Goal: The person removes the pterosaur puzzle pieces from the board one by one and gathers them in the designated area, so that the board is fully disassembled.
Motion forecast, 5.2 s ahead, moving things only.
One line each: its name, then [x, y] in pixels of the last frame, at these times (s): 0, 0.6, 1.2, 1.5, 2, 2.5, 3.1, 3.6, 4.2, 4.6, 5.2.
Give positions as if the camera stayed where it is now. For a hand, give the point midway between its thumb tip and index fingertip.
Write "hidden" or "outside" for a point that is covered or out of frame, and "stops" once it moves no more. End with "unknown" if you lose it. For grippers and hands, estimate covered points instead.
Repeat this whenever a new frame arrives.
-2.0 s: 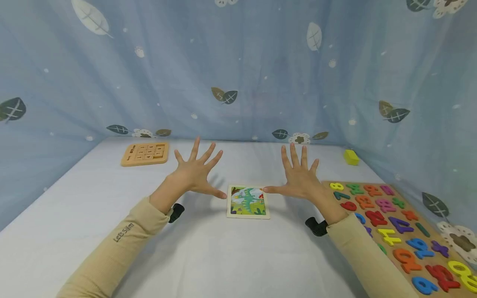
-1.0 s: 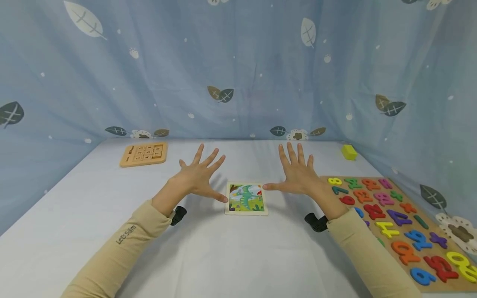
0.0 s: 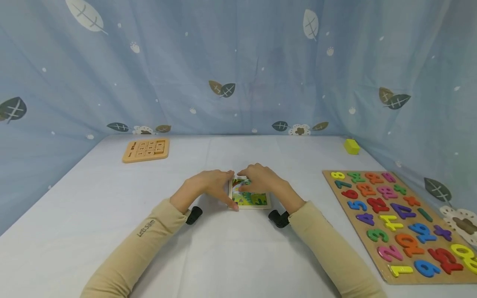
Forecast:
puzzle corner piece with brown and green tree: [237, 182] [238, 181] [237, 181] [238, 180] [239, 178] [243, 174] [255, 167] [263, 166] [269, 170] [270, 173] [271, 177]
right hand: [236, 184] [235, 185] [234, 184] [233, 185] [234, 182] [238, 177] [251, 171] [260, 169] [266, 173] [267, 176] [269, 180]

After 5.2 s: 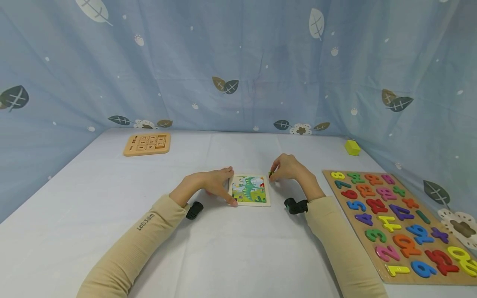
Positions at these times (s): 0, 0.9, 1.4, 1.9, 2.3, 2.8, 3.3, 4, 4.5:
right hand: [270, 178] [266, 173] [252, 172] [243, 181] stops

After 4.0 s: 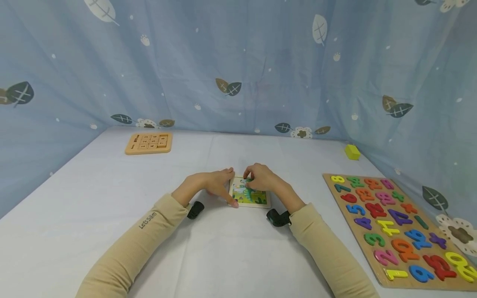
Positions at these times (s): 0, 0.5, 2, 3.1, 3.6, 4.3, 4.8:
puzzle edge piece with teal pterosaur part: [249, 180] [250, 178] [260, 170] [285, 172] [289, 174] [286, 179] [288, 180]
right hand: [243, 183] [243, 182] [255, 174] [284, 175] [288, 177] [285, 183] [285, 183]

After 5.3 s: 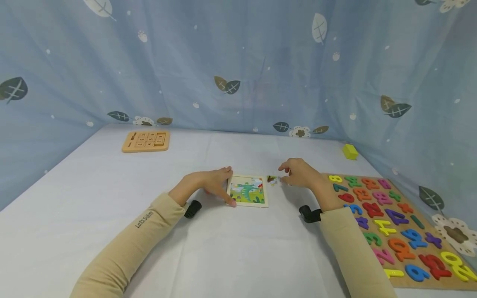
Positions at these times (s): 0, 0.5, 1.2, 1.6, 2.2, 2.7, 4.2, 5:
pale puzzle corner piece with red spot: [257, 181] [257, 181] [257, 181] [257, 179] [259, 175] [266, 172] [293, 171] [298, 174]
right hand: [278, 177] [251, 181] [254, 182] [252, 183] [253, 180] [260, 175] [287, 173] [293, 174]

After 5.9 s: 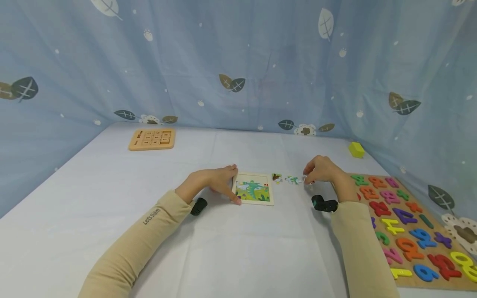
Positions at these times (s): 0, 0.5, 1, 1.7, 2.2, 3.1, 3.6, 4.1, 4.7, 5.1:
right hand: [304, 181] [304, 182] [303, 183] [303, 183] [303, 181] [278, 173] [252, 176] [235, 183] stops

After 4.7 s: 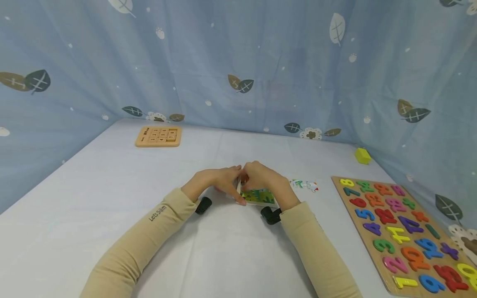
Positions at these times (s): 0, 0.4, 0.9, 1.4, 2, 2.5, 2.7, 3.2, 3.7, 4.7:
puzzle edge piece with pale blue and green scenery: hidden hidden hidden hidden hidden hidden hidden [248, 188] [249, 187] [261, 188]
right hand: [240, 189] [240, 187] [241, 189] [242, 188] [239, 188] [242, 188] [243, 188] [243, 189] [244, 192] [255, 193]

